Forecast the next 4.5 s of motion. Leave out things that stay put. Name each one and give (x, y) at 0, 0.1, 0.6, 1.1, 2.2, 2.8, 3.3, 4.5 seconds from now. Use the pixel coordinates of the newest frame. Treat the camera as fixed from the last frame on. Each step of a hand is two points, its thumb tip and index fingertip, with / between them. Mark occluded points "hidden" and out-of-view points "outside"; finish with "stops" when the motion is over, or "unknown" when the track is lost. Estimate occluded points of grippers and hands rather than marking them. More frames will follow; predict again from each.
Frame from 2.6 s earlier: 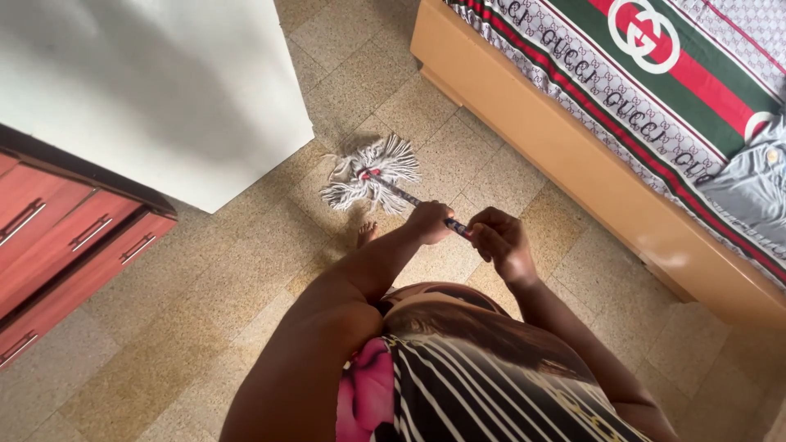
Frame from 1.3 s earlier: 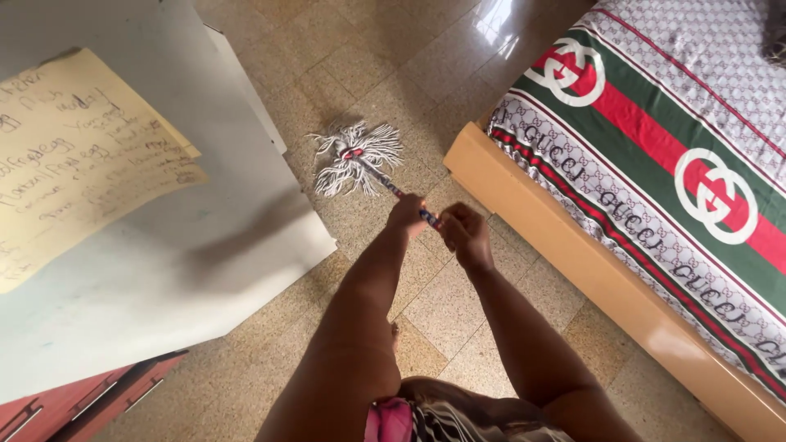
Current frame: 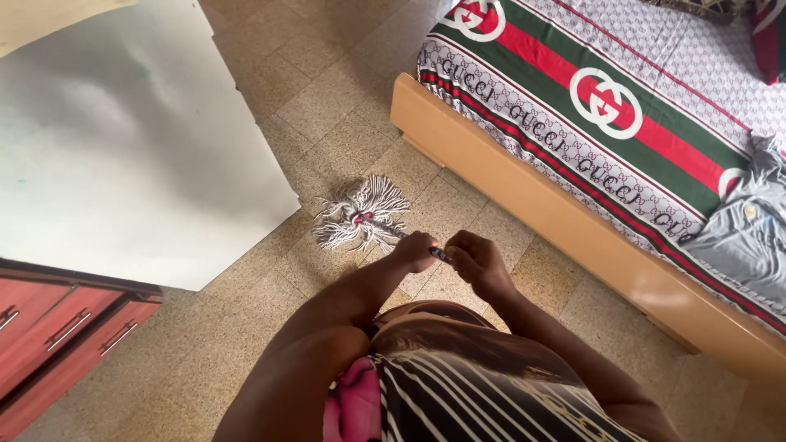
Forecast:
string mop with patterned handle: (364, 219) (362, 211) (353, 137) (330, 49) (373, 165) (373, 164) (358, 96) (340, 79)
left hand: (435, 255)/(429, 258) (429, 251)/(425, 252) (411, 190)/(406, 189) (388, 117)/(384, 116) (454, 220)/(443, 215) (439, 216)/(433, 215) (427, 155)/(418, 159) (422, 144)/(407, 145)
right hand: (449, 251)/(446, 256) (438, 250)/(438, 255) (410, 161)/(409, 166) (379, 69)/(379, 76) (465, 180)/(461, 188) (460, 196)/(456, 201) (434, 135)/(431, 142) (423, 109)/(421, 117)

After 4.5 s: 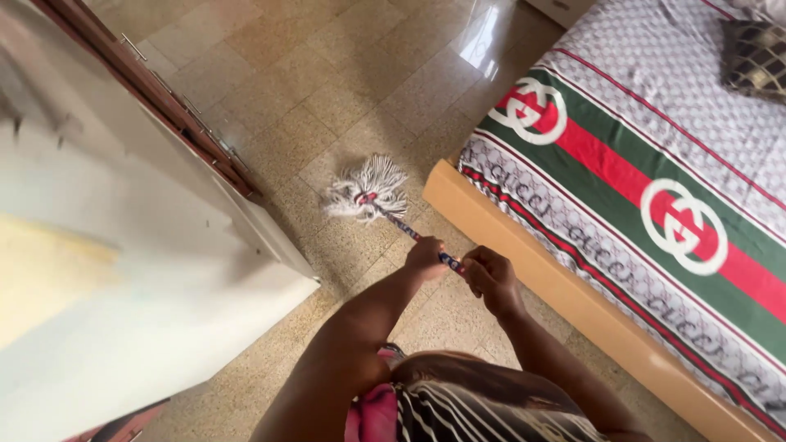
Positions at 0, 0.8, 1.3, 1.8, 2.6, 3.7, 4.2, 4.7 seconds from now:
string mop with patterned handle: (367, 199) (397, 306) (375, 231) (328, 145) (356, 168) (385, 224) (329, 155) (302, 108)
left hand: (458, 261)/(440, 257) (472, 334)/(462, 335) (450, 275)/(439, 279) (402, 199)/(394, 202) (450, 225)/(430, 227) (468, 258)/(459, 259) (416, 191)/(409, 195) (390, 132)/(376, 139)
right hand: (467, 260)/(463, 266) (497, 377)/(492, 376) (468, 301)/(463, 302) (409, 188)/(406, 192) (459, 214)/(456, 224) (493, 281)/(491, 282) (432, 183)/(432, 188) (389, 102)/(388, 107)

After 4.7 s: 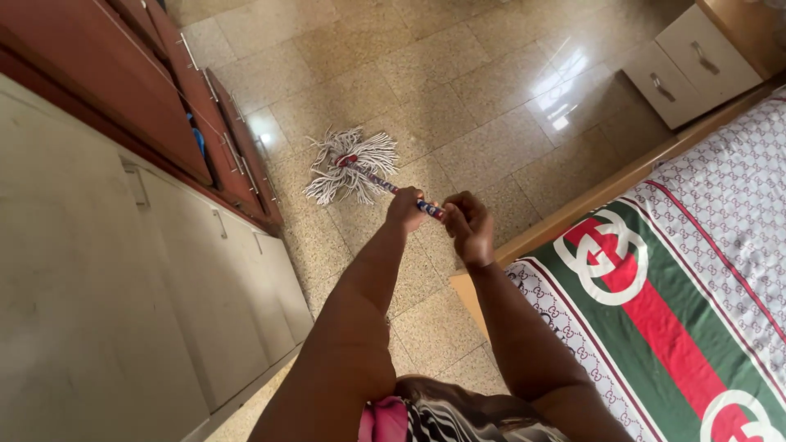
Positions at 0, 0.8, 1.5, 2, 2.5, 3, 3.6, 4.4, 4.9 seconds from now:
string mop with patterned handle: (349, 161) (399, 382) (397, 364) (340, 246) (294, 151) (317, 196) (393, 357) (431, 279) (413, 157)
left hand: (438, 204)/(420, 204) (508, 385)/(493, 381) (480, 376)/(474, 370) (422, 273)/(417, 275) (371, 193)/(364, 194) (410, 242)/(399, 242) (497, 354)/(477, 355) (493, 305)/(482, 309) (458, 226)/(450, 225)
right hand: (448, 204)/(445, 208) outside outside (442, 314)/(442, 314) (373, 201)/(372, 206) (421, 263)/(418, 269) (528, 428)/(521, 427) (519, 375)/(517, 370) (452, 252)/(453, 251)

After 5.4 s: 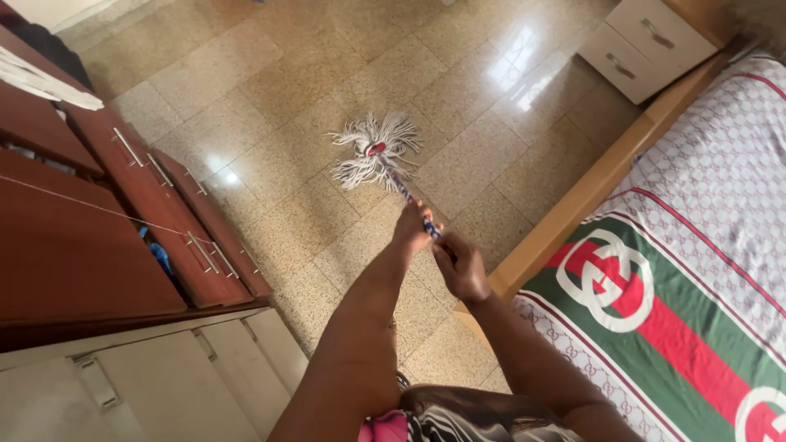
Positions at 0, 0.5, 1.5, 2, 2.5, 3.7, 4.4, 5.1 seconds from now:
string mop with patterned handle: (377, 150) (420, 279) (453, 298) (444, 172) (436, 96) (467, 310) (497, 180) (502, 69)
left hand: (442, 224)/(426, 215) (497, 327)/(481, 324) (511, 329)/(503, 329) (494, 234)/(485, 236) (481, 176)/(470, 169) (536, 366)/(525, 361) (538, 250)/(524, 252) (529, 158)/(520, 153)
right hand: (436, 248)/(437, 248) (514, 369)/(514, 369) (543, 401)/(545, 401) (516, 257)/(516, 259) (491, 164)/(489, 167) (586, 424)/(582, 423) (562, 275)/(562, 276) (547, 139)/(543, 139)

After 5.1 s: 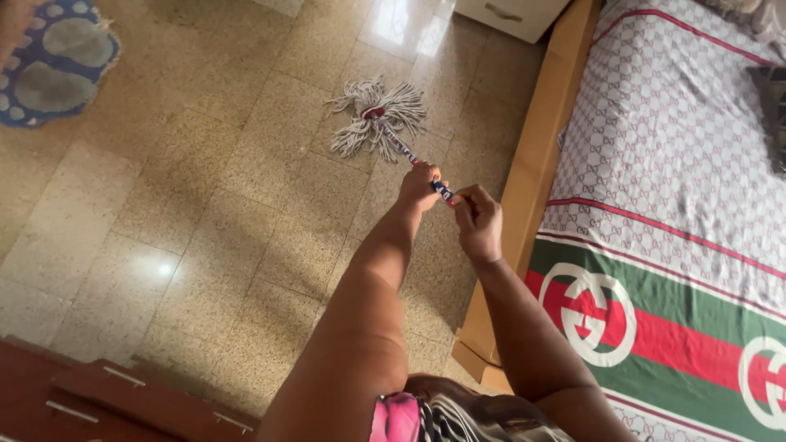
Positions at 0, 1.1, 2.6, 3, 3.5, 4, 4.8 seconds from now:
string mop with patterned handle: (375, 114) (448, 394) (431, 116) (439, 182) (453, 356) (478, 345) (529, 159)
left hand: (447, 182)/(436, 180) (535, 418)/(530, 407) (482, 203)/(474, 196) (505, 267)/(486, 266) (544, 395)/(527, 381) (544, 389)/(548, 381) (539, 249)/(532, 244)
right hand: (459, 200)/(455, 202) outside (505, 210)/(502, 216) (545, 291)/(539, 293) outside outside (568, 269)/(568, 271)

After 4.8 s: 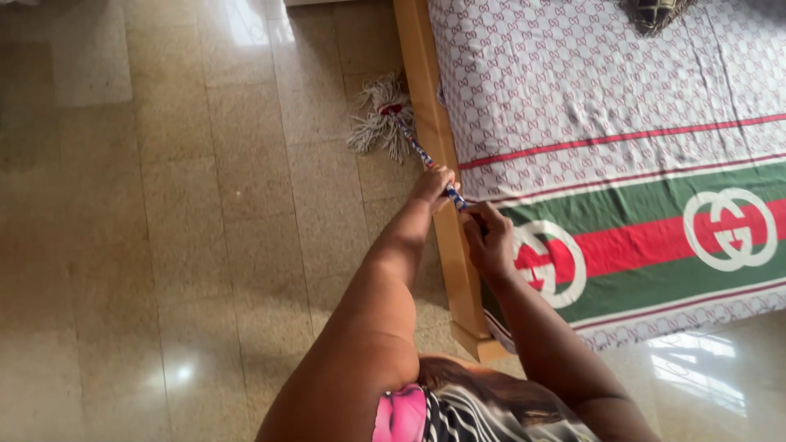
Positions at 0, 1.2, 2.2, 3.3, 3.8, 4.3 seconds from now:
string mop with patterned handle: (392, 110) (434, 284) (435, 239) (402, 31) (428, 152) (428, 255)
left hand: (459, 184)/(449, 183) (526, 322)/(503, 326) (506, 276)/(501, 271) (475, 129)/(459, 128) (500, 234)/(481, 232) (513, 305)/(500, 297)
right hand: (466, 216)/(467, 217) (574, 392)/(566, 393) (572, 324)/(564, 323) (494, 130)/(487, 137) (530, 256)/(520, 264) (573, 361)/(565, 360)

